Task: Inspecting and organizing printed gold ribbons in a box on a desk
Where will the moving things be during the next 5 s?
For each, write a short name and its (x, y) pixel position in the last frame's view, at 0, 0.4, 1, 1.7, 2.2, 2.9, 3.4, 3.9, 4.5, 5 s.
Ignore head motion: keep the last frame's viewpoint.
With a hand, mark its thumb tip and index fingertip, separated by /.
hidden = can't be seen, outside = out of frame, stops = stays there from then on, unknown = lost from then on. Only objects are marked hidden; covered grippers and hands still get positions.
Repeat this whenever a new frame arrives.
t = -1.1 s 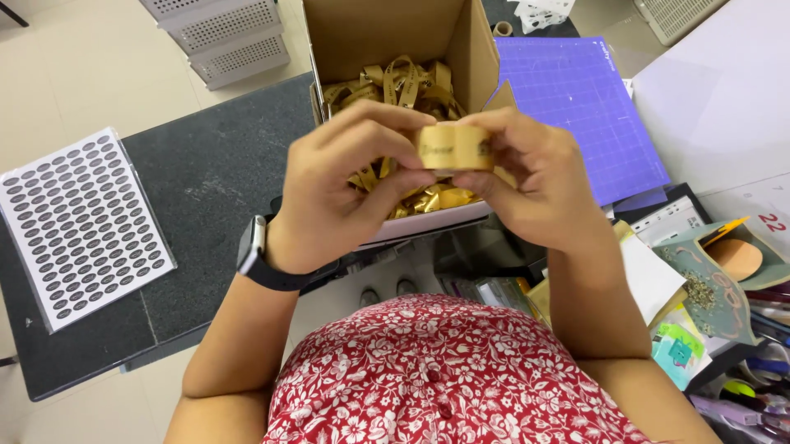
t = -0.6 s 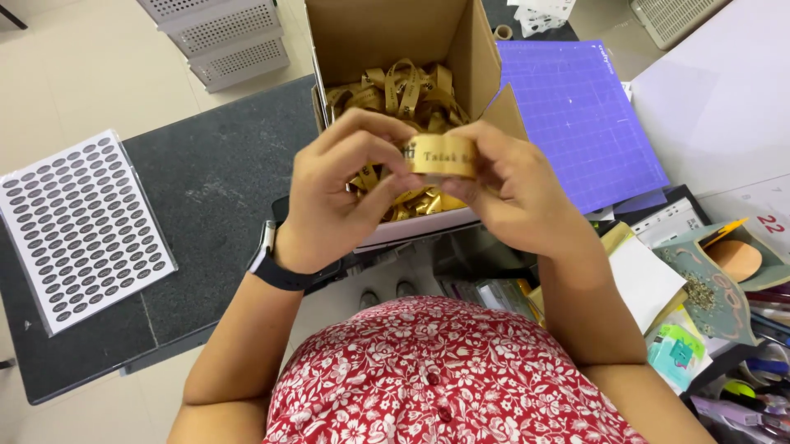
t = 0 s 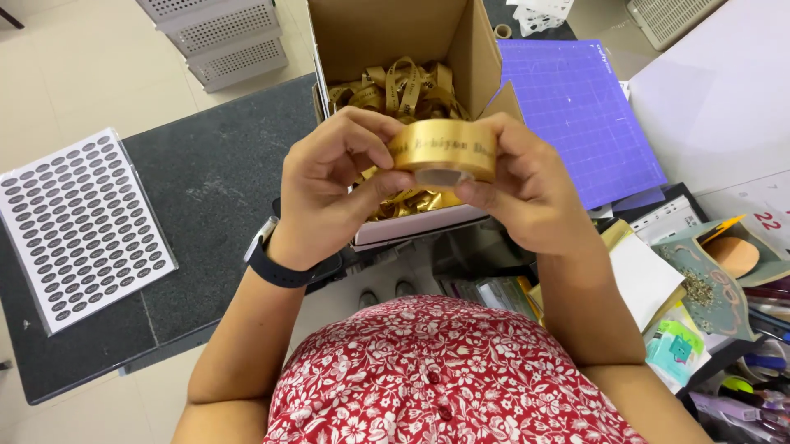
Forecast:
roll of printed gold ribbon: (443, 152) (442, 159) (455, 169) (464, 146) (482, 142) (465, 163) (454, 164) (503, 144) (494, 155) (474, 126)
left hand: (414, 174)/(390, 171) (415, 181)/(396, 182) (433, 179)/(415, 181) (434, 172)/(411, 167) (448, 161)/(432, 164) (440, 169)/(435, 177) (447, 182)/(437, 146) (425, 145)/(413, 166) (410, 157)/(402, 124) (445, 147)/(434, 141)
right hand: (452, 186)/(448, 150) (450, 197)/(444, 159) (459, 191)/(451, 154) (470, 180)/(466, 139) (486, 177)/(484, 136) (466, 190)/(460, 138) (459, 189)/(455, 156) (513, 166)/(509, 126) (502, 176)/(494, 145) (484, 153)/(486, 114)

